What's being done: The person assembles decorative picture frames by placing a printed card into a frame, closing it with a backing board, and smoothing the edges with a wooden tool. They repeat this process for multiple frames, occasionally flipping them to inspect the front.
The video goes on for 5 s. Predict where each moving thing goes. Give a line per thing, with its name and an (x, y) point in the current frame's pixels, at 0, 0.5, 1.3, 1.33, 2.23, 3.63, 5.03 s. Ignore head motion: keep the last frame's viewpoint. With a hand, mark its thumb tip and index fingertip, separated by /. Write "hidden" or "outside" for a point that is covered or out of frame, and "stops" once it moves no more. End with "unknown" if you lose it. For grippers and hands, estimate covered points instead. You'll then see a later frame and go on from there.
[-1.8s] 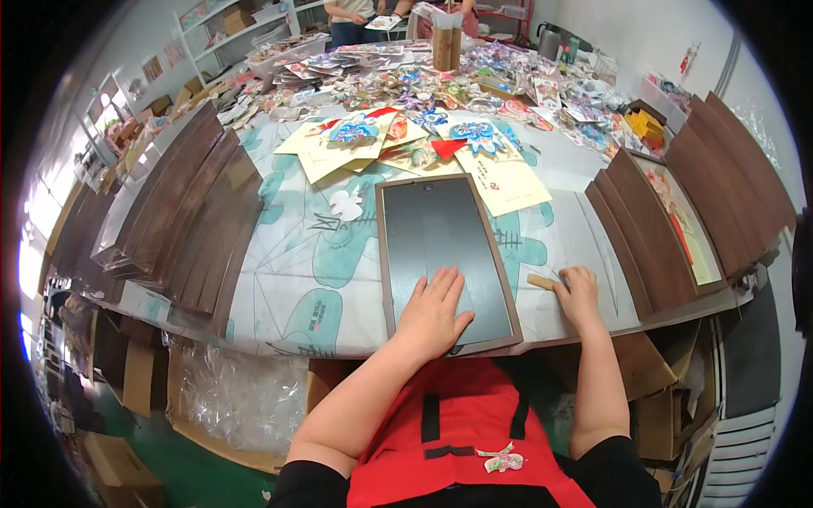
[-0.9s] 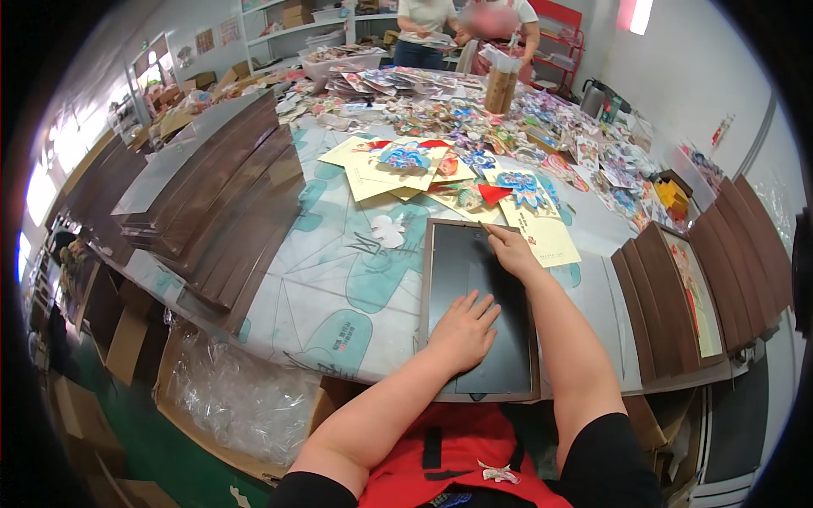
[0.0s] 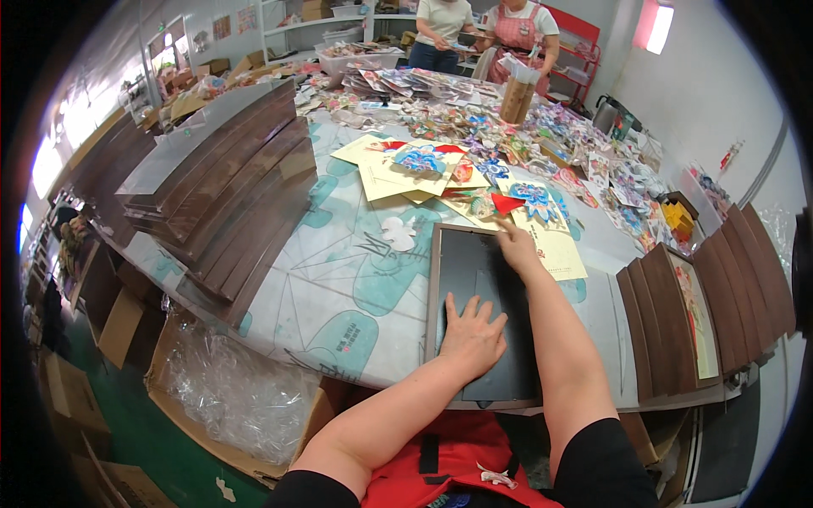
flat wooden stick: (503, 225) (525, 248) (491, 235) (488, 234) (478, 239) (451, 253) (450, 259)
left hand: (497, 337)/(501, 317) (487, 304)/(464, 258) (496, 299)/(493, 280) (497, 300)/(494, 281) (495, 300)/(495, 286) (507, 355)/(497, 312) (504, 355)/(505, 321)
right hand: (499, 234)/(499, 223) (521, 249)/(522, 241) (491, 238)/(488, 229) (487, 235)/(483, 227) (481, 245)/(477, 235) (456, 259)/(449, 247) (456, 264)/(449, 255)

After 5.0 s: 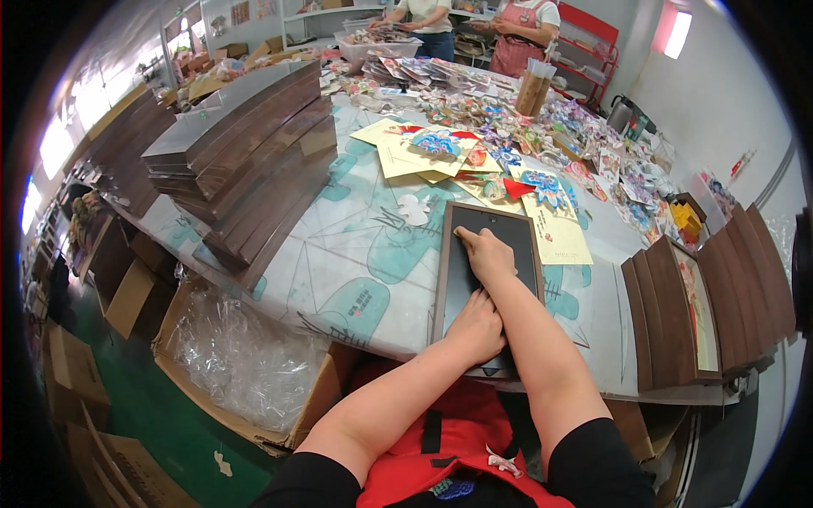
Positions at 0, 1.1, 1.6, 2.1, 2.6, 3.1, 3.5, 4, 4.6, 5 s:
flat wooden stick: (461, 235) (450, 310) (470, 304) (545, 252) (525, 241) (552, 289) (549, 301) (570, 302) (577, 317) (582, 327)
left hand: (508, 329)/(511, 295) (485, 380)/(489, 348) (487, 379)/(491, 346) (497, 378)/(506, 352) (495, 378)/(506, 353) (497, 376)/(507, 351) (497, 376)/(507, 352) (492, 376)/(504, 352) (444, 317)/(433, 283) (445, 317)/(434, 283)
right hand: (466, 240)/(460, 231) (469, 324)/(454, 311) (479, 314)/(465, 295) (542, 255)/(540, 254) (521, 264)/(521, 260) (550, 298)/(545, 297) (545, 313)/(543, 307) (554, 306)/(559, 296) (535, 299)/(533, 287) (537, 299)/(531, 289)

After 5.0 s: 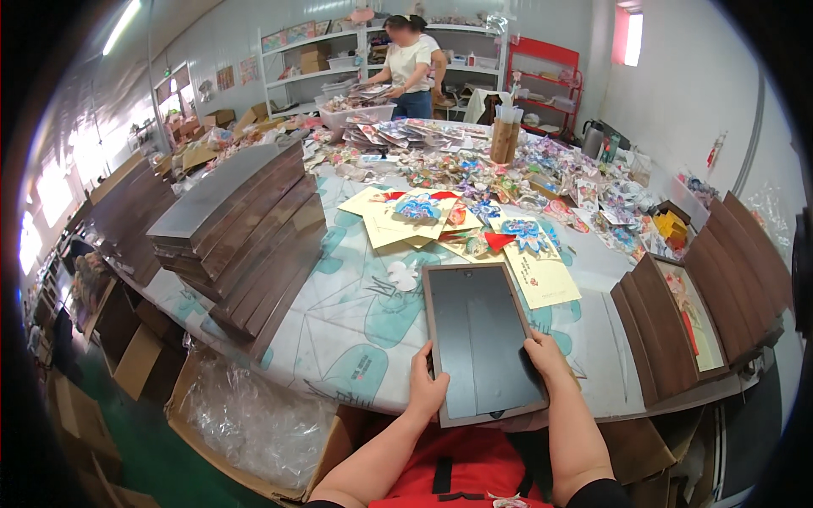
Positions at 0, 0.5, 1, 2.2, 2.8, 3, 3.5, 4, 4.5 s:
brown picture frame with red goldfish card: (481, 339) (480, 345) (478, 354) stops
left hand: (443, 373)/(428, 343) (438, 376)/(424, 349) (432, 386)/(420, 358) stops
right hand: (529, 343)/(522, 334) (525, 351)/(518, 345) (515, 331)/(522, 317) (511, 309)/(511, 307) (509, 309)/(509, 307) (511, 307)/(515, 302) (462, 286)/(473, 277) (459, 288)/(473, 275) (436, 336)/(434, 311)

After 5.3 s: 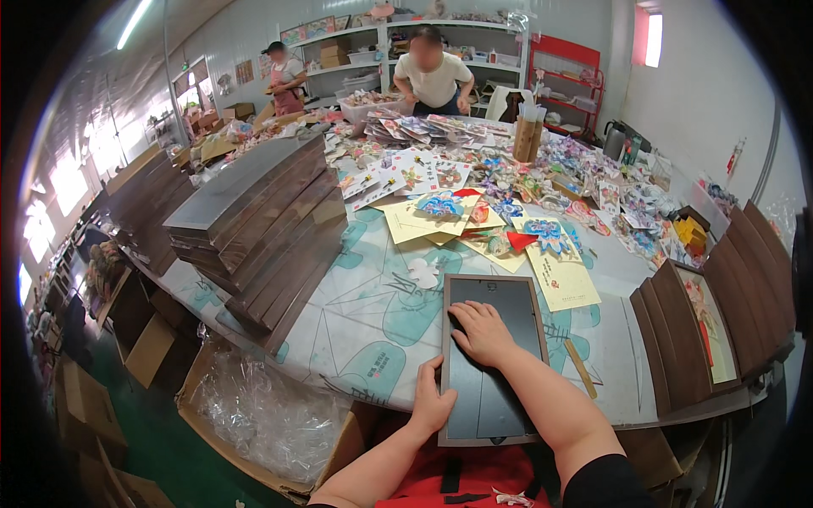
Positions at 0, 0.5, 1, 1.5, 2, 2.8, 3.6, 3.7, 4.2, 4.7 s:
flat wooden stick: (581, 367) (581, 367) (581, 367) (581, 367) (581, 367) (551, 418) (539, 425) (538, 419) (586, 366) (586, 366)
left hand: (447, 390)/(439, 357) (448, 390)/(440, 359) (445, 389)/(439, 357) (444, 388)/(439, 355) (444, 389)/(439, 355) (516, 444)/(521, 409) unknown
right hand: (455, 333)/(453, 309) (454, 333)/(453, 310) (555, 371)/(558, 342) (544, 367)/(545, 348) (554, 384)/(562, 363) (553, 419)/(564, 421) (537, 428)/(554, 426) (536, 423)/(553, 422) (552, 401)/(569, 363) (530, 428)/(553, 378)

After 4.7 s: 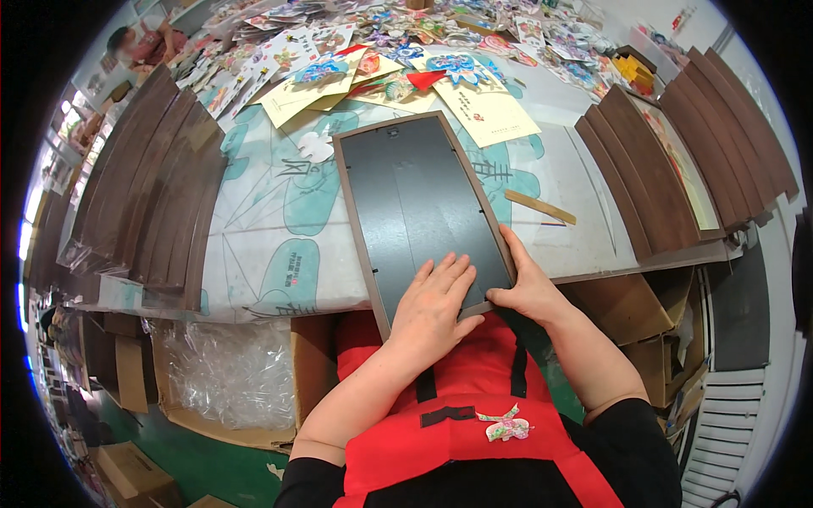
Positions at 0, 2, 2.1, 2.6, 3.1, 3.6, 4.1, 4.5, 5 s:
brown picture frame with red goldfish card: (419, 216) (514, 170) (510, 174) (434, 215) (440, 213) (506, 173) (695, 160) (679, 152) (680, 151)
right hand: (490, 295)/(503, 226) (594, 242)/(587, 217) (593, 248)/(583, 223) (541, 291)/(529, 248) (552, 290)/(536, 249) (614, 261)/(597, 227) (745, 229)/(729, 220) (733, 213)/(719, 214) (724, 232)/(733, 231)

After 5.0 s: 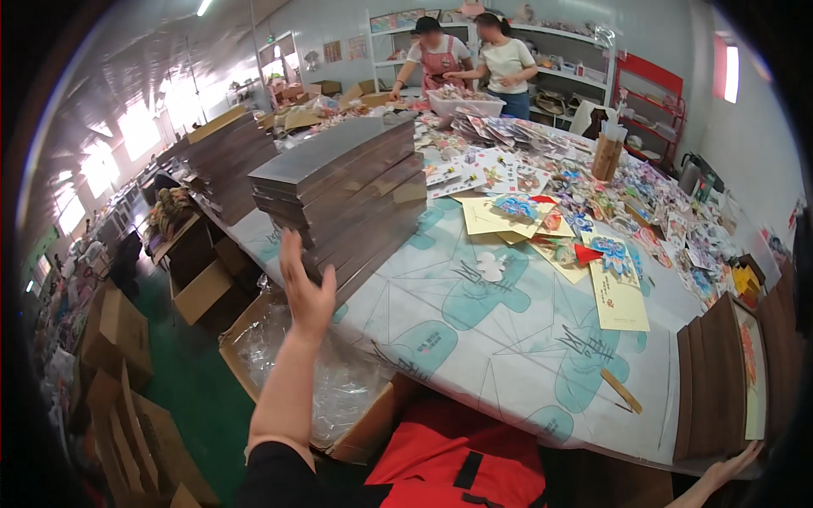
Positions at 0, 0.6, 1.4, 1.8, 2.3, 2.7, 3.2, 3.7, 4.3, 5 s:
flat wooden stick: (621, 390) (621, 390) (624, 390) (635, 384) stops
plastic-wrapped brown picture frame: (330, 149) (346, 150) (517, 264) (545, 360) (525, 356) (518, 353) (539, 351) stops
long thin metal rod: (669, 387) (669, 387) (669, 387) (669, 387) (669, 387) (668, 381) (678, 378) (734, 353) (686, 400) (622, 371)
left hand: (326, 269)/(297, 234) (341, 193)/(342, 162) (456, 305)/(448, 276) (475, 402)/(477, 402) (437, 393)/(447, 380) (425, 384)/(429, 355) (456, 368)/(470, 352) (452, 367)/(467, 351) (475, 370)/(486, 349) (477, 368)/(486, 346)

